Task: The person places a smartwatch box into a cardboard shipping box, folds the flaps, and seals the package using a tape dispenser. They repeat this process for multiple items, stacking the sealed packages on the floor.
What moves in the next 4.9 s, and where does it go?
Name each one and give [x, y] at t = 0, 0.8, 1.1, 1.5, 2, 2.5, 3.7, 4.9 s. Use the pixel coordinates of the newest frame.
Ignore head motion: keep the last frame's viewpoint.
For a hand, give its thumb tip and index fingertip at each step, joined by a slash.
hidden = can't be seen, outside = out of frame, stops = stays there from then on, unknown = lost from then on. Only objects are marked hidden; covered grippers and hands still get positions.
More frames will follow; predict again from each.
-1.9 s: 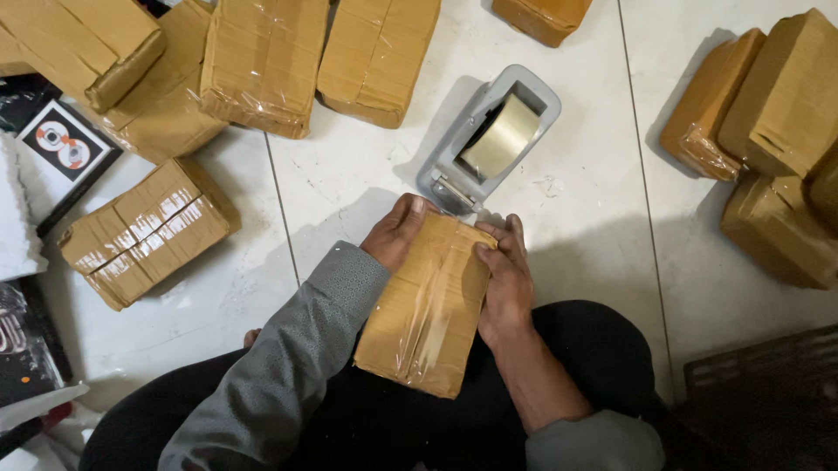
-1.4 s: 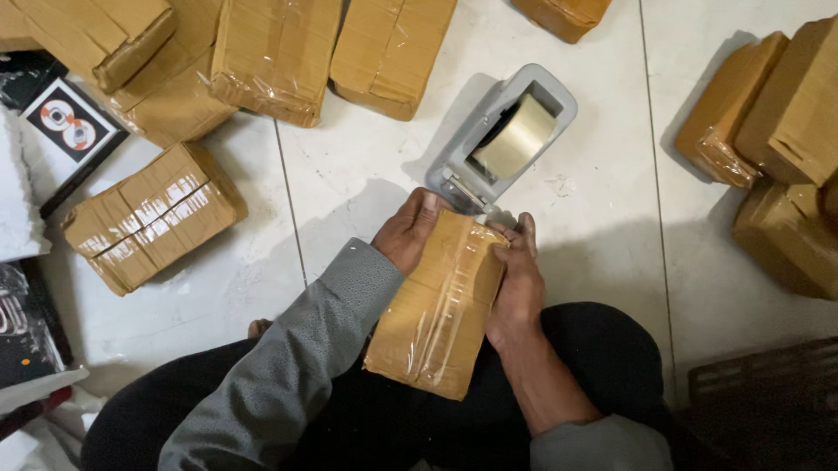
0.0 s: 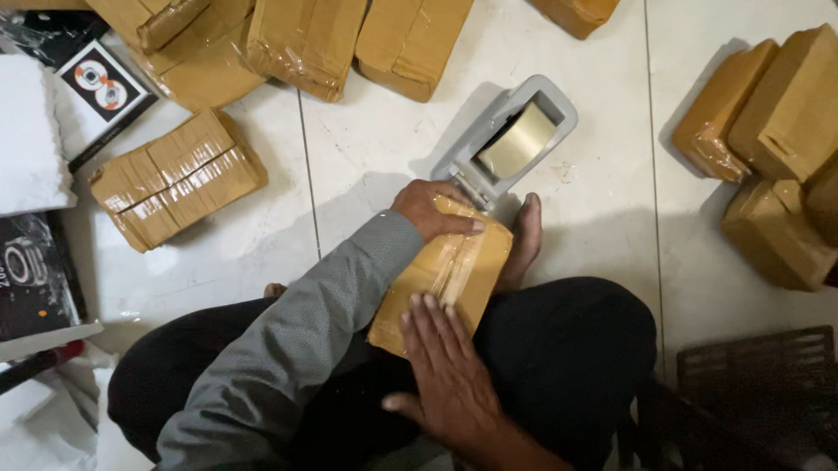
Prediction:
taped brown cardboard box: [443, 277] [430, 302] [436, 292] [419, 297] [416, 279] [433, 295] [434, 324] [423, 467]
gray tape dispenser: [507, 144] [507, 144] [507, 144] [507, 144] [487, 116] [476, 93] stops
left hand: [478, 230]/[466, 211] [470, 217]/[459, 219] [469, 210]/[462, 212] [469, 211]/[462, 213] [465, 202]/[464, 197] [462, 208]/[461, 207] [464, 289]/[434, 224] outside/[334, 446]
right hand: [388, 390]/[416, 305] [418, 319]/[448, 250] [485, 236]/[500, 211] [497, 212]/[534, 187] [506, 178]/[527, 187] [496, 150]/[483, 149] [469, 199]/[457, 209] [568, 421]/[515, 369]

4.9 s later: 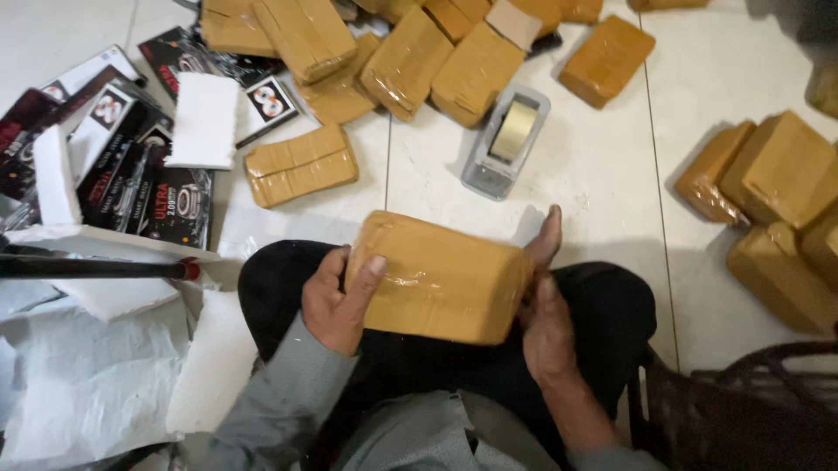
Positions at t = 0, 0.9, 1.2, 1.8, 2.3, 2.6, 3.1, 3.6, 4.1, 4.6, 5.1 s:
taped brown cardboard box: [437, 279] [472, 289] [451, 286] [451, 287] [454, 282] [459, 265] [459, 263] [451, 267] [448, 267] [457, 265] [446, 235]
left hand: [382, 260]/[379, 260] [384, 250]/[400, 241] [385, 252]/[397, 248] [383, 250]/[397, 240] [424, 260]/[400, 236] [379, 235]/[391, 213] [401, 285]/[391, 206] [366, 238]/[405, 230] [352, 237]/[398, 228] [420, 268]/[406, 210] [427, 250]/[394, 217]
right hand: [548, 277]/[513, 256] [406, 261]/[422, 214] [488, 235]/[521, 189] [495, 239]/[524, 197] [512, 226]/[501, 243] [571, 212]/[538, 197] [554, 241]/[539, 211] [582, 237]/[524, 206] [527, 234]/[525, 204] [527, 237]/[506, 236] [526, 240]/[517, 226]

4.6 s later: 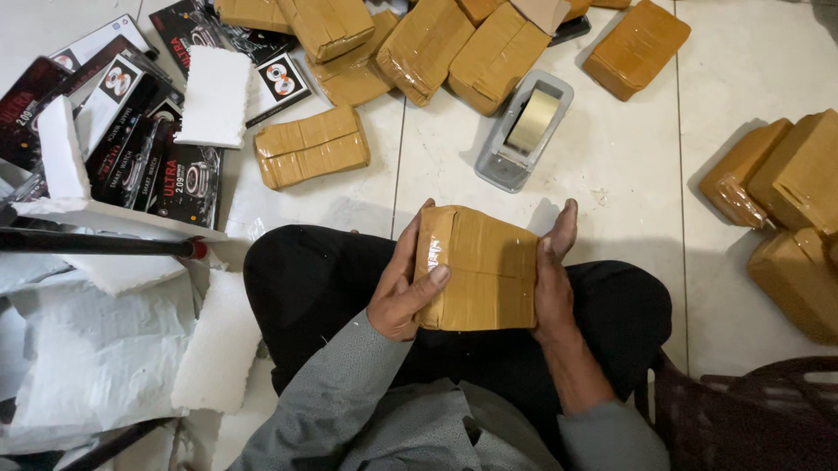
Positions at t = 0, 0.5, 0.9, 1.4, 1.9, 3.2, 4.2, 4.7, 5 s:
taped brown cardboard box: [477, 268] [470, 237] [462, 256] [524, 257] [485, 299] [478, 276] [473, 174] [498, 248] [497, 257]
left hand: [443, 270]/[428, 211] [449, 252]/[415, 217] [452, 258]/[429, 225] [501, 330]/[499, 271] [482, 260]/[466, 212] [479, 258]/[457, 217] [464, 206]/[451, 211] [485, 316]/[474, 313] [471, 345]/[478, 333]
right hand: [549, 243]/[526, 241] [549, 245]/[539, 231] [495, 282]/[496, 252] [525, 280]/[542, 252] [526, 259]/[527, 227] [513, 251]/[530, 200] [529, 217]/[525, 210] [537, 166]/[547, 144] [530, 206]/[544, 168]

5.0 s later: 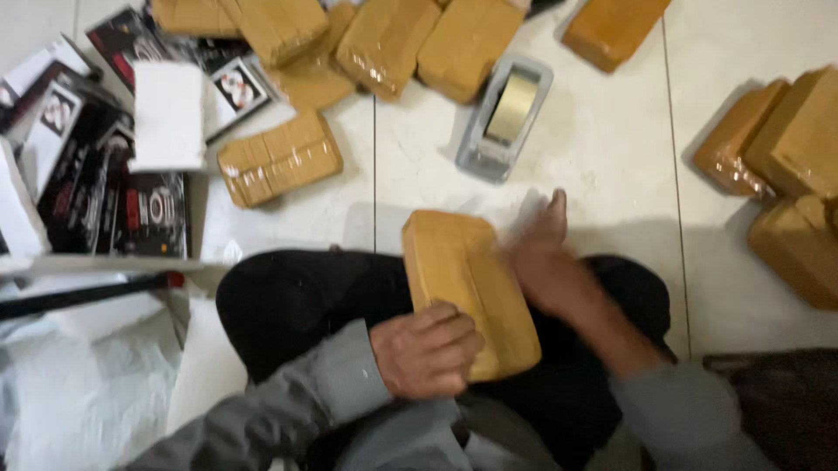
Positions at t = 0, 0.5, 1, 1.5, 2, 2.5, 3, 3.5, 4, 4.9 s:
taped brown cardboard box: [469, 292] [441, 267] [398, 202] [389, 185] [389, 185] [389, 185] [389, 185] [389, 185] [389, 185] [370, 208]
left hand: [449, 386]/[453, 377] [431, 288]/[410, 248] [404, 150]/[384, 128] [449, 172]/[452, 146] [471, 204]/[474, 165] [467, 201]/[476, 168] [431, 145]/[479, 163] [476, 138]/[478, 169] [490, 155]/[487, 167] [351, 156]/[344, 147]
right hand: [500, 236]/[513, 190] [530, 249]/[514, 201] [491, 200]/[496, 198] [487, 179]/[492, 176] [492, 149]/[491, 156] [496, 160]/[496, 166] [476, 172]/[477, 178] [476, 175]/[479, 178] [474, 186]/[479, 191] [380, 152]/[371, 123]

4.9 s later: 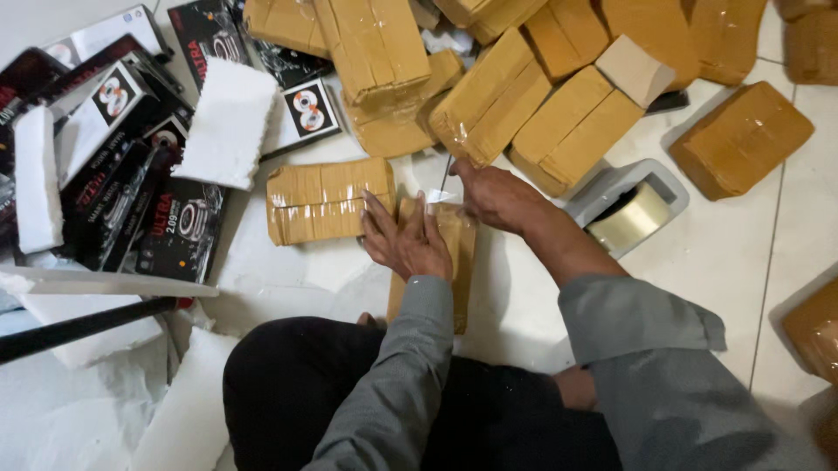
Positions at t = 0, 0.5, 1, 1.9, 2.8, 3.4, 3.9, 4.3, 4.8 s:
taped brown cardboard box: [436, 262] [437, 251] [469, 256] [502, 311] [507, 314] [478, 326] [498, 226] [505, 249] [471, 277]
left hand: [431, 204]/[425, 190] [422, 196]/[381, 179] [449, 217]/[418, 206] [515, 257]/[502, 251] [492, 246]/[500, 254] [497, 253]/[492, 216] [413, 172]/[427, 186] [509, 242]/[495, 185] [492, 218]/[459, 191]
right hand: [465, 207]/[462, 169] [464, 200]/[500, 148] [481, 233]/[509, 217] [548, 260]/[553, 259] [569, 263]/[553, 236] [490, 294]/[494, 256] [554, 254]/[564, 217] [529, 277]/[543, 227] [651, 260]/[646, 253]

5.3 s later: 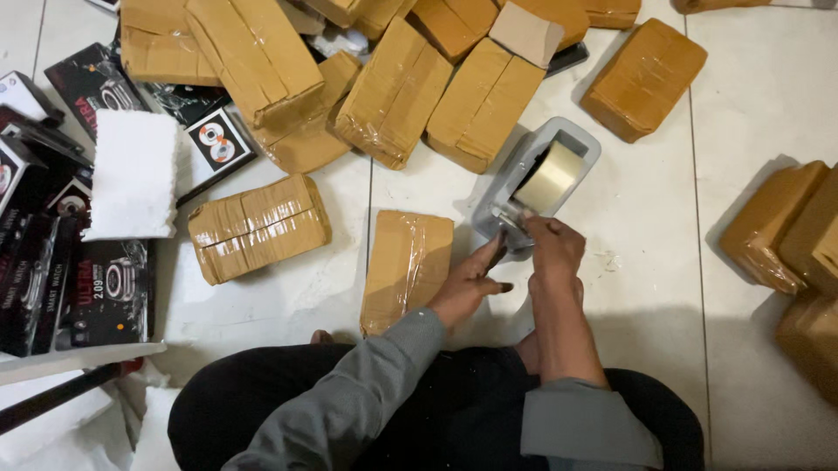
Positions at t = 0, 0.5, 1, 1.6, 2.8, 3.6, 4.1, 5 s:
taped brown cardboard box: [407, 271] [407, 271] [407, 271] [407, 271] [373, 269] [407, 332] [417, 284] [404, 313]
left hand: [501, 290]/[502, 233] [476, 262]/[496, 239] [504, 240]/[496, 243] [385, 229]/[377, 227] [344, 240]/[317, 253] [391, 272]/[385, 261] [406, 295]/[369, 270] [339, 258]/[373, 242]
right hand: [525, 220]/[526, 221] [513, 253]/[508, 257] [491, 260]/[493, 261] [410, 251]/[421, 216] [384, 240]/[399, 238] [417, 269]/[425, 256] [433, 277]/[448, 254] [421, 261]/[426, 277]

